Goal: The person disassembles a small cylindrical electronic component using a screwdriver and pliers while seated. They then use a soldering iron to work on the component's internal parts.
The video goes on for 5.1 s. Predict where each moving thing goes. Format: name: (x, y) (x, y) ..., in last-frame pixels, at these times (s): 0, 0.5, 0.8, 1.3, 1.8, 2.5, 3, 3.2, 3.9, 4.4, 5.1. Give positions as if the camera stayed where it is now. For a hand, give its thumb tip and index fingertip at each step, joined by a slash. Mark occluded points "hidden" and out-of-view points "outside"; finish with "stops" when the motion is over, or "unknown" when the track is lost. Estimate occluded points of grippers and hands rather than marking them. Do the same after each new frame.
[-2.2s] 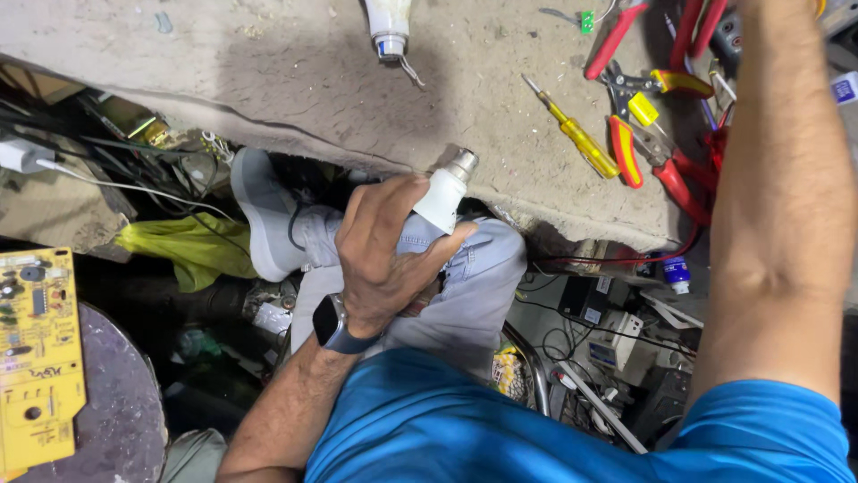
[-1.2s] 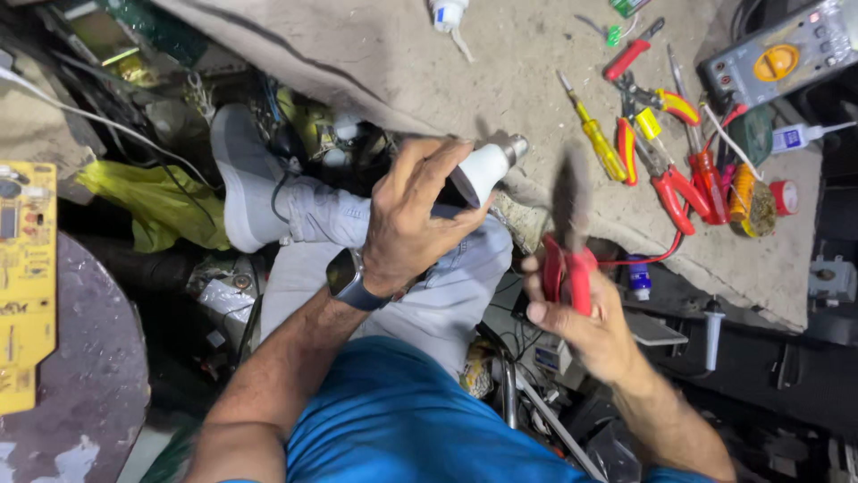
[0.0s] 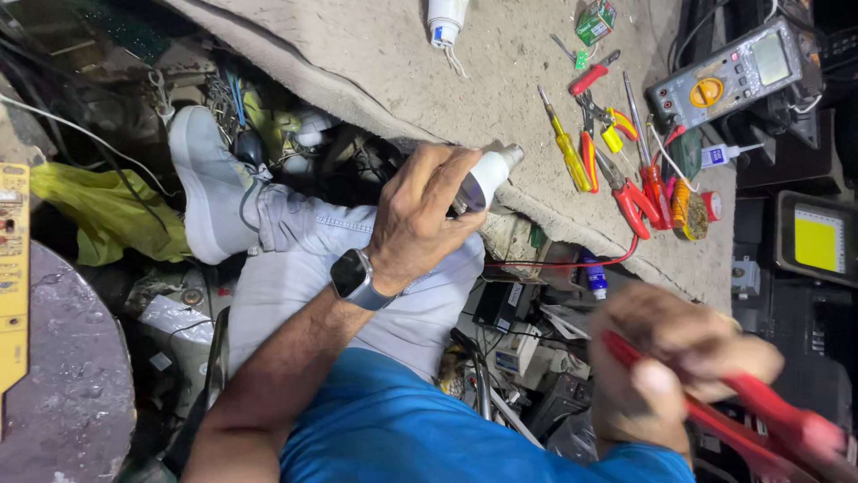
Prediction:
white LED bulb housing with metal cap: (491, 173) (490, 171) (492, 174) (494, 168) (497, 165) (508, 159) (507, 158) (506, 166) (514, 177) (495, 228) (413, 291)
large red-handled pliers: (771, 423) (706, 380) (797, 345) (813, 373) (755, 273) (529, 211) (539, 251) (723, 240) (723, 222) (674, 158) hidden
left hand: (480, 204)/(475, 149) (480, 198)/(475, 146) (487, 198)/(485, 149) (484, 193)/(483, 144) (489, 187)/(488, 140) (502, 179)/(505, 132) (495, 179)/(497, 132) (500, 188)/(502, 145) (511, 203)/(507, 155) (506, 267)/(489, 207) (434, 313)/(425, 292)
right hand: (586, 324)/(626, 313) (545, 307)/(565, 281) (634, 341)/(662, 311) (676, 365)/(689, 338) (623, 307)/(634, 287) (510, 278)/(511, 231) (514, 270)/(540, 219) (602, 305)/(613, 280) (658, 266)/(684, 229) (661, 212)/(650, 197) (446, 273)/(409, 267)

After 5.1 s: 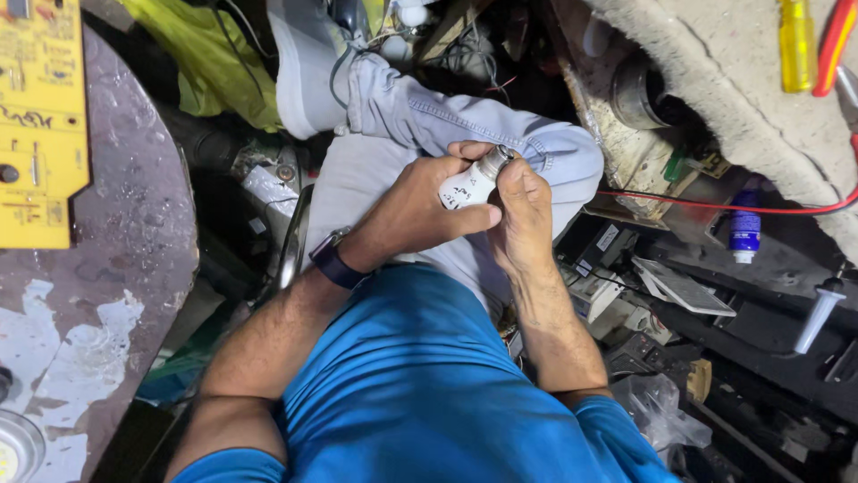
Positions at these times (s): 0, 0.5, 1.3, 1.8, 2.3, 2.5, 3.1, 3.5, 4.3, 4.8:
white LED bulb housing with metal cap: (472, 182) (419, 208) (402, 184) (410, 176) (416, 181) (415, 186) (415, 224) (415, 237) (390, 205) (408, 230)
yellow tester screwdriver: (796, 30) hidden hidden hidden hidden hidden outside (615, 110) (447, 248) hidden
left hand: (493, 216)/(488, 189) (435, 216)/(434, 194) (455, 192)/(440, 152) (441, 182)/(421, 152) (441, 192)/(419, 168) (447, 197)/(427, 164) (443, 199)/(455, 217) (432, 187)/(448, 221) (420, 133)/(440, 192) (428, 196)/(441, 201)
right hand: (521, 164)/(473, 153) (443, 181)/(401, 187) (405, 138)/(363, 139) (426, 142)/(393, 162) (433, 145)/(402, 164) (433, 144)/(396, 161) (850, 1)/outside unknown

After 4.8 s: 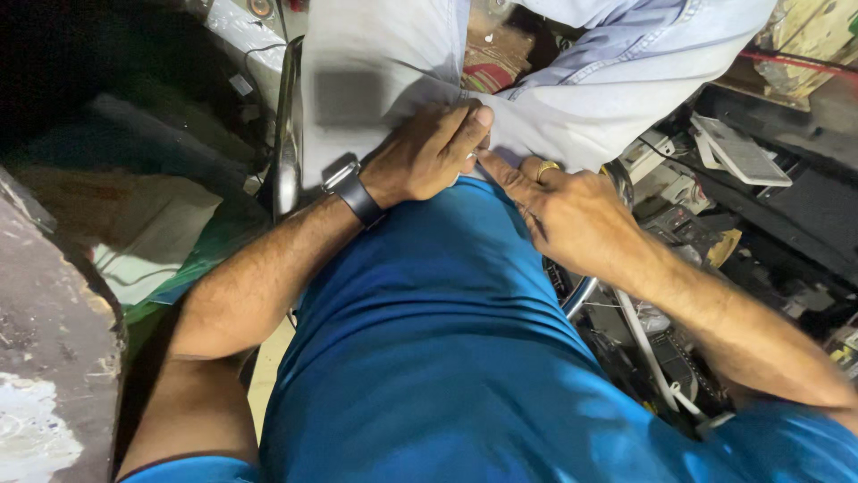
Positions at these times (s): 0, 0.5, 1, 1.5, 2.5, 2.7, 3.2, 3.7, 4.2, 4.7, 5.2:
white LED bulb housing with metal cap: (471, 161) (461, 144) (478, 138) (479, 153) (485, 147) (485, 142) (488, 141) (488, 138) (480, 130) (477, 108) (483, 127)
yellow tester screwdriver: hidden hidden hidden (517, 176) (498, 168) (496, 163) (498, 162) (498, 162) hidden hidden hidden
left hand: (506, 118)/(516, 113) (504, 57)/(488, 103) (554, 4)/(539, 87) (533, 190)/(521, 136) (513, 156)/(510, 101) (512, 148)/(511, 96) (513, 148)/(519, 100) (512, 146)/(519, 95) (494, 136)/(492, 95) (497, 106)/(490, 51) (523, 125)/(504, 68)
right hand: (515, 202)/(471, 148) (485, 165)/(438, 98) (475, 154)/(456, 73) (522, 199)/(513, 160) (503, 208)/(500, 161) (502, 205)/(498, 157) (505, 203)/(503, 156) (507, 204)/(503, 159) (497, 187)/(474, 132) (492, 166)/(468, 101) (475, 145)/(458, 92)

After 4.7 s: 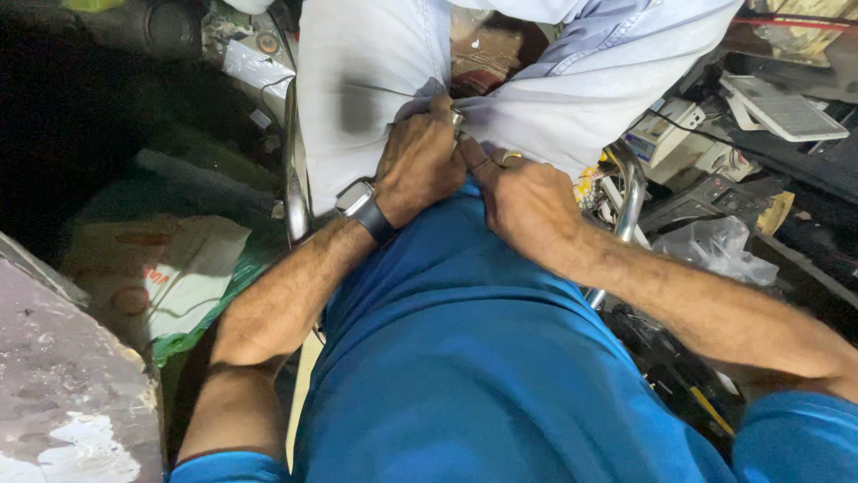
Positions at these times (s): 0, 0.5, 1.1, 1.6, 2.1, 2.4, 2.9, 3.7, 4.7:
white LED bulb housing with metal cap: (456, 126) (463, 142) (472, 155) (484, 162) (489, 169) (475, 155) (469, 149) (492, 175) (489, 174)
yellow tester screwdriver: hidden hidden (502, 178) (507, 179) hidden hidden hidden (514, 193) (506, 190)
left hand: (474, 122)/(460, 73) (500, 135)/(474, 86) (530, 171)/(513, 77) (523, 183)/(514, 138) (534, 179)/(531, 117) (527, 152)/(511, 83) (515, 150)/(495, 92) (528, 199)/(518, 156) (520, 192)/(524, 162)
right hand: (477, 177)/(446, 121) (450, 165)/(428, 121) (487, 192)/(474, 148) (516, 210)/(506, 167) (517, 217)/(502, 170) (503, 192)/(482, 145) (481, 172)/(464, 138) (521, 220)/(513, 181) (519, 225)/(512, 190)

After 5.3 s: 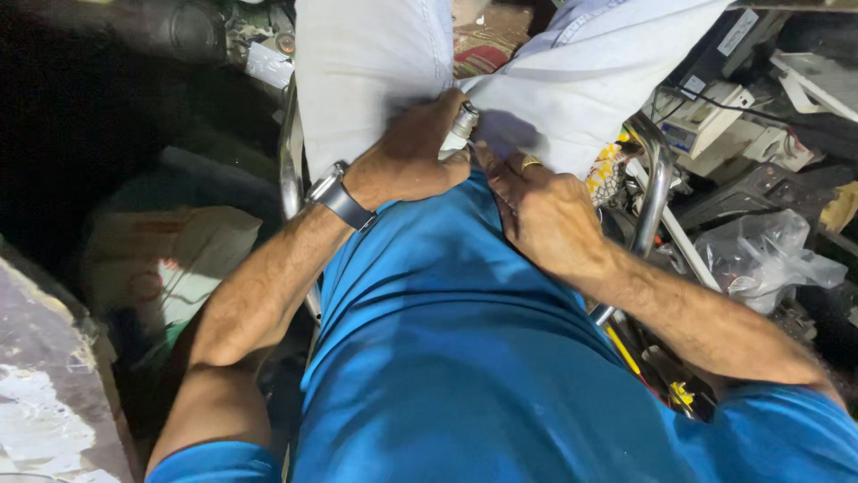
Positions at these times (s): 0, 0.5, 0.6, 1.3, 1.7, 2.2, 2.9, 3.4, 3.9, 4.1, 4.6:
white LED bulb housing with metal cap: (459, 131) (455, 119) (460, 122) (462, 131) (463, 130) (461, 129) (462, 117) (461, 120) (461, 119) (466, 123) (447, 102)
yellow tester screwdriver: (483, 151) (478, 148) (485, 155) (488, 153) (487, 152) (490, 151) (494, 151) (508, 168) (486, 147) (480, 145) (516, 135)
left hand: (492, 145)/(493, 73) (476, 140)/(482, 77) (485, 145)/(490, 83) (486, 162)/(501, 115) (506, 155)/(505, 107) (481, 153)/(481, 98) (513, 138)/(503, 74) (520, 138)/(512, 83) (505, 140)/(503, 71) (497, 139)/(489, 80) (485, 103)/(476, 26)
right hand: (499, 190)/(474, 140) (485, 153)/(465, 126) (483, 158)/(465, 125) (496, 186)/(490, 144) (497, 186)/(490, 143) (503, 193)/(470, 144) (489, 168)/(480, 127) (503, 189)/(499, 144) (495, 185)/(490, 144) (495, 186)/(479, 140) (469, 147)/(452, 104)

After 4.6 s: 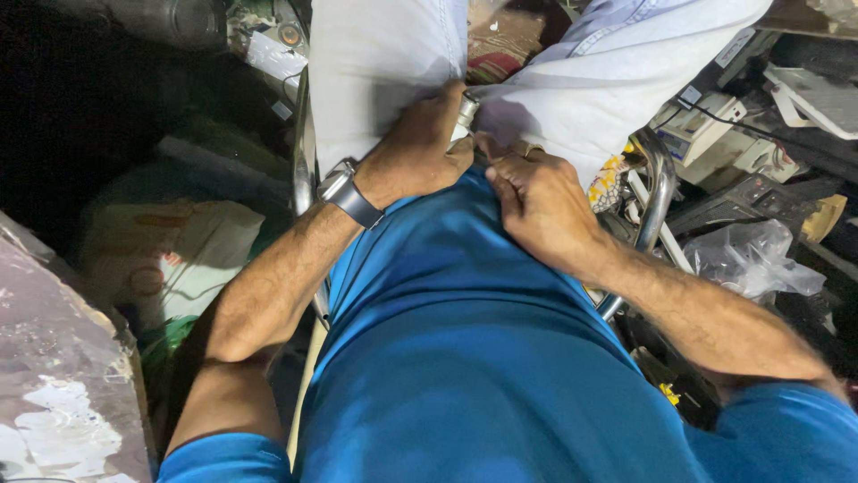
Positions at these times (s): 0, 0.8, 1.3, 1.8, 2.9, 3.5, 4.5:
white LED bulb housing with metal cap: (463, 122) (483, 132) (483, 149) (473, 116) (466, 95) (471, 103) (523, 124)
yellow tester screwdriver: (526, 155) (596, 142) (538, 97) (507, 82) (499, 48) (556, 121) hidden
left hand: (498, 126)/(493, 53) (539, 148)/(552, 69) (519, 98)/(500, 20) (529, 116)/(511, 55) (504, 95)/(479, 26) (482, 107)/(473, 61) (514, 169)/(506, 47)
right hand: (481, 165)/(466, 123) (563, 116)/(563, 110) (500, 49)/(468, 44) (462, 22)/(420, 13) outside (543, 80)/(525, 67) (823, 95)/outside

